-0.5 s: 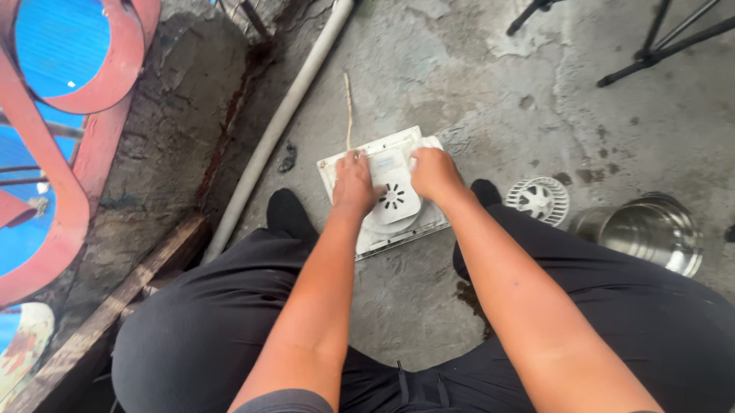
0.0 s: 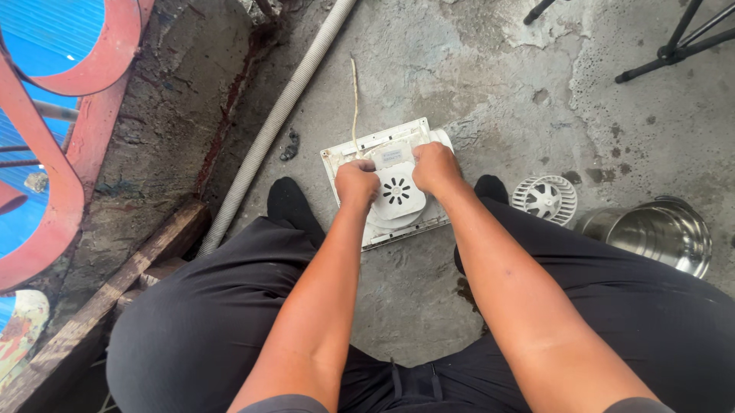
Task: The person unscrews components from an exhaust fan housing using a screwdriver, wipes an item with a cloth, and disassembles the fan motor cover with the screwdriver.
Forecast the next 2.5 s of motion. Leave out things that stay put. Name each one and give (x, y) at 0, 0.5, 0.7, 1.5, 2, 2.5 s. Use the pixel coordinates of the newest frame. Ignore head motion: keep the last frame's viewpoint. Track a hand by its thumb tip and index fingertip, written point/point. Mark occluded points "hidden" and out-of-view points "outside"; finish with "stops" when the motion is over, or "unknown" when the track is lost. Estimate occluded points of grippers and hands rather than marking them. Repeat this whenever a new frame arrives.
small translucent plastic cover: (392, 157) (388, 140) (382, 131) (328, 174) (365, 195) (372, 198)
yellow-handled screwdriver: hidden (423, 151) (420, 143) (412, 151) (408, 155) (413, 163)
left hand: (370, 181)/(371, 164) (375, 159)/(368, 149) (364, 135)/(357, 150) (313, 173)/(313, 166) (350, 185)/(365, 158) (359, 191)/(375, 161)
right hand: (423, 166)/(415, 156) (413, 153)/(409, 141) (410, 144)/(403, 130) (386, 160)/(401, 157) (399, 155)/(406, 155) (395, 169)/(407, 166)

